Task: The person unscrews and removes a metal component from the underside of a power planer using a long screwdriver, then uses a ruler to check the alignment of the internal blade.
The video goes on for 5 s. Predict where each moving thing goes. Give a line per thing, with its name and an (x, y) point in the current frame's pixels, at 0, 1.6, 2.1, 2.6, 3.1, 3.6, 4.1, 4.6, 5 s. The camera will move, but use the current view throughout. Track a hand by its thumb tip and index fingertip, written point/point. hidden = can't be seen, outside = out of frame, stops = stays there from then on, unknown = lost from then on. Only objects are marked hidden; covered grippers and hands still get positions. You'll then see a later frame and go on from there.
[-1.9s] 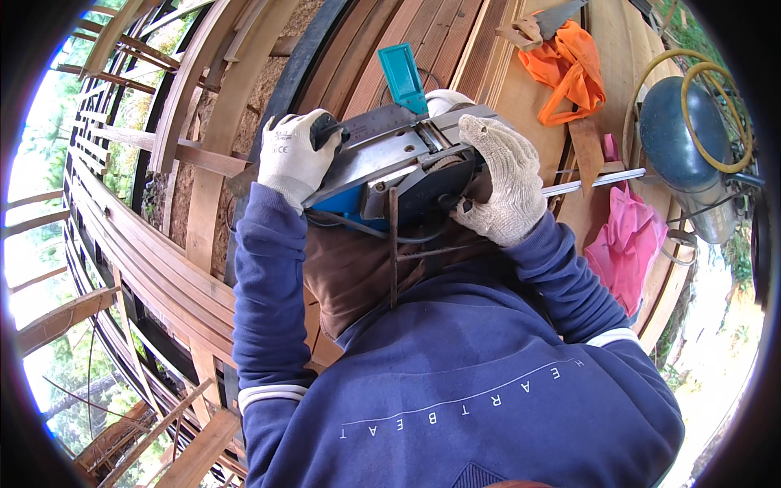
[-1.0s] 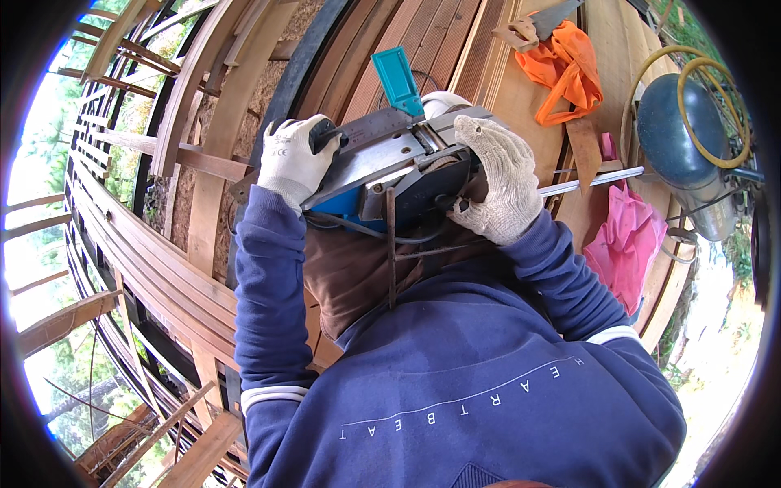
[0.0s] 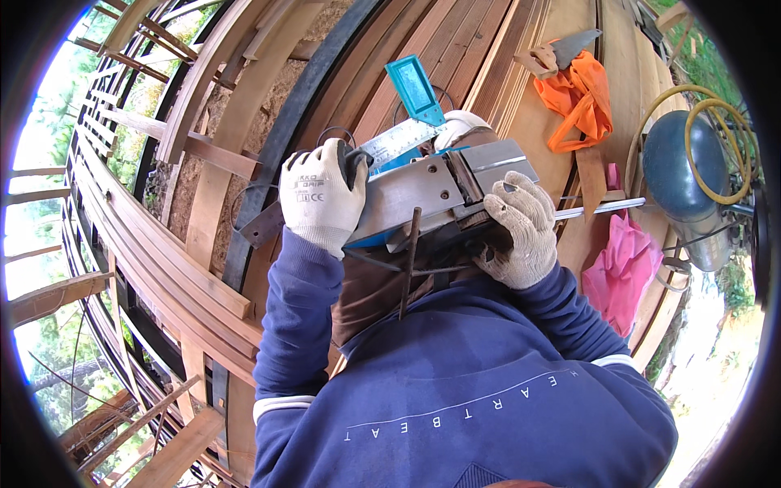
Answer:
long metal T-handle wrench: (421, 271) (570, 181) (567, 184) (576, 180) (579, 181) (576, 182) (569, 183) (566, 185) (562, 114)
right hand: (485, 247)/(491, 200) (604, 251)/(604, 217) (601, 257)/(602, 220) (602, 256)/(603, 220) (602, 256)/(602, 219) (602, 252)/(602, 220) (599, 251)/(599, 218) (595, 252)/(602, 216) (556, 196)/(558, 160)

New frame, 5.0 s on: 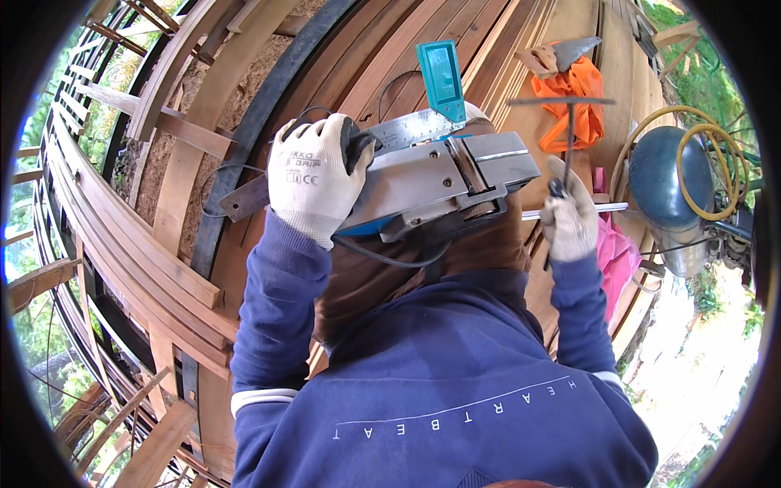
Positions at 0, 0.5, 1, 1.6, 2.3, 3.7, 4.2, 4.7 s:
try square ruler with teal handle: (404, 129) (393, 116) (395, 122) (395, 123) hidden (412, 140) (415, 147) (413, 148)
long metal T-handle wrench: (571, 120) (539, 100) (524, 107) (520, 109) (523, 108) (530, 86) (555, 88) (425, 282)
left hand: (363, 146)/(347, 128) (346, 137)/(334, 127) (350, 142)/(340, 137) (352, 142)/(340, 139) unknown
right hand: (552, 197)/(556, 161) (565, 181)/(563, 146) (568, 186)/(562, 145) (567, 188)/(560, 145) (567, 188)/(561, 146) (519, 158)/(512, 142) (526, 159)/(523, 140) (489, 285)/(474, 259)

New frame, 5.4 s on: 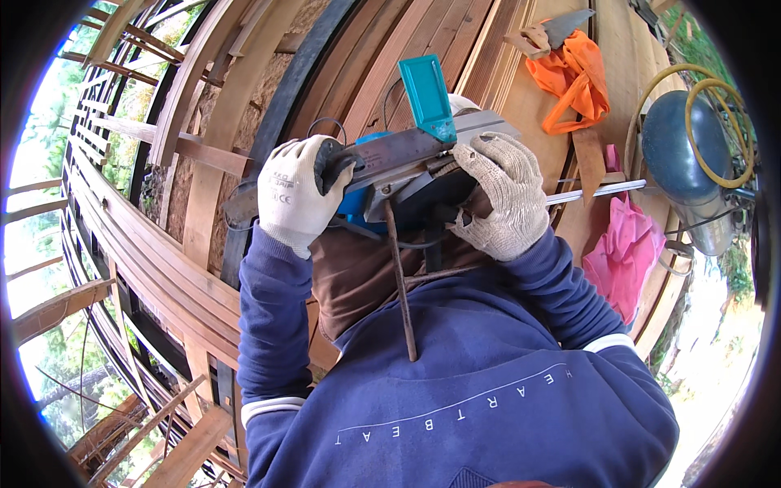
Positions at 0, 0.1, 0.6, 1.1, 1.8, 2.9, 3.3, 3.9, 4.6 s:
right hand: (458, 213)/(462, 152) (458, 213)/(461, 153) (456, 213)/(460, 154) (455, 212)/(461, 153) (457, 212)/(460, 153) (468, 215)/(480, 158) (493, 281)/(481, 243) (484, 277)/(474, 231) (479, 206)/(475, 162)

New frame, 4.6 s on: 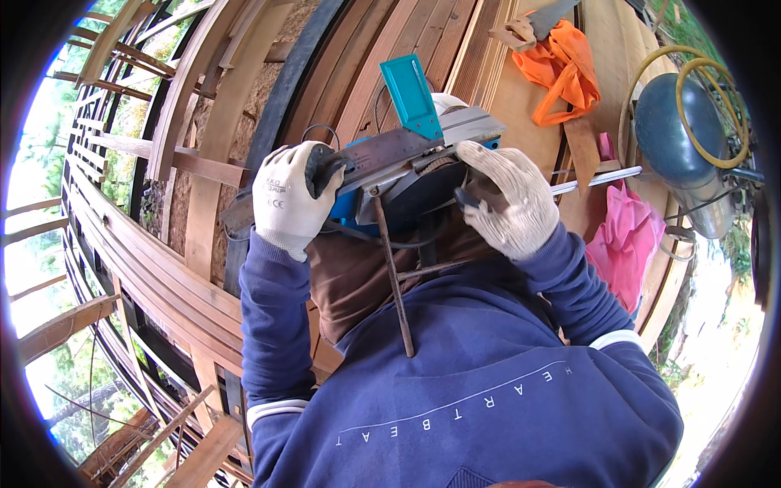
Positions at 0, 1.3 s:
right hand: (471, 203)/(462, 160) (472, 187)/(449, 150)

